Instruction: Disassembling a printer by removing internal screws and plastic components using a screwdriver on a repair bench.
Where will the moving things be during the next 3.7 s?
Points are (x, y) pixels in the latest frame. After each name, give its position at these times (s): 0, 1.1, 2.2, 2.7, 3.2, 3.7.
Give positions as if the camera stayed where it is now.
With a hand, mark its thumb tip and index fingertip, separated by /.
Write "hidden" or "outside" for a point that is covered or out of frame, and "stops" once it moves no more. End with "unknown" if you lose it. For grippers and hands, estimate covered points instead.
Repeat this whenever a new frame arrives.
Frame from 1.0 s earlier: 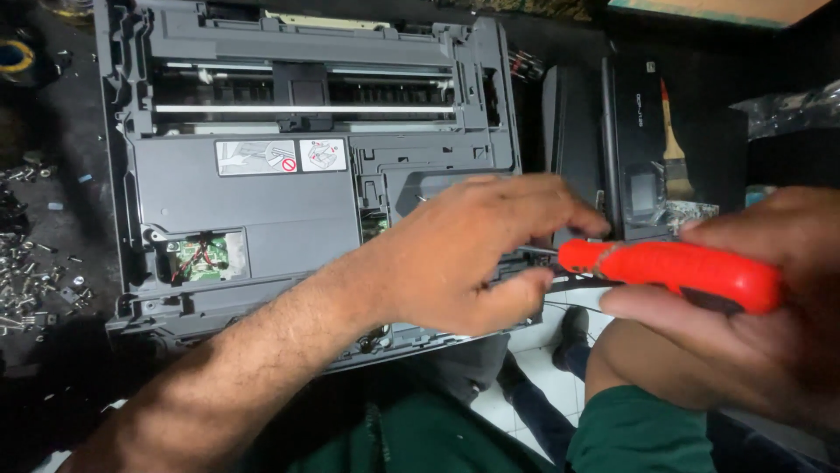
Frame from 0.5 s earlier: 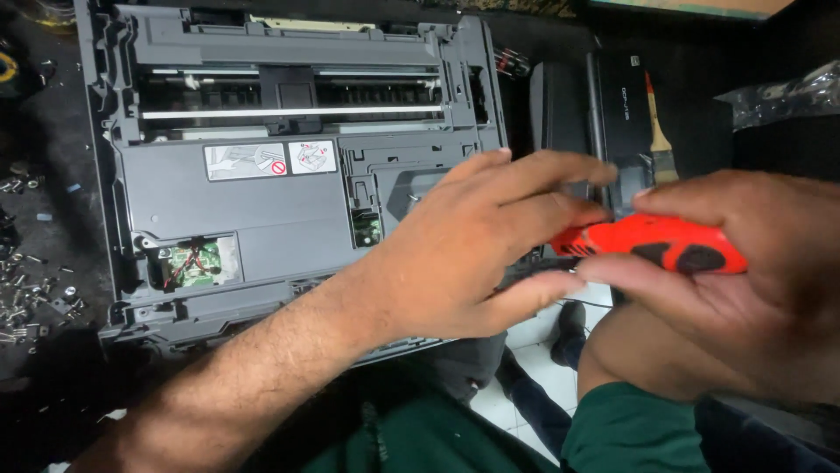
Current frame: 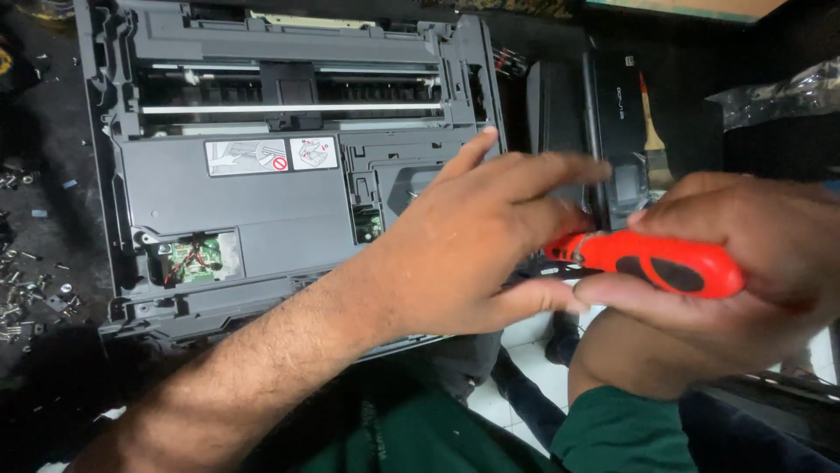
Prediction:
red-handled screwdriver: (604, 252) (612, 252) (669, 252) (528, 192) hidden hidden
black printer control panel: (619, 158) (619, 158) (619, 158) (619, 158) (626, 177) (673, 186)
left hand: (590, 292)/(585, 225) (567, 274)/(579, 249) (235, 352)/(223, 318) (234, 335)/(219, 309) (242, 335)/(233, 308) (231, 353)/(227, 332)
right hand: (593, 304)/(635, 234) (587, 247)/(611, 246) (683, 272)/(724, 275) (522, 215)/(528, 217) (607, 249)/(673, 232) (647, 303)/(701, 271)

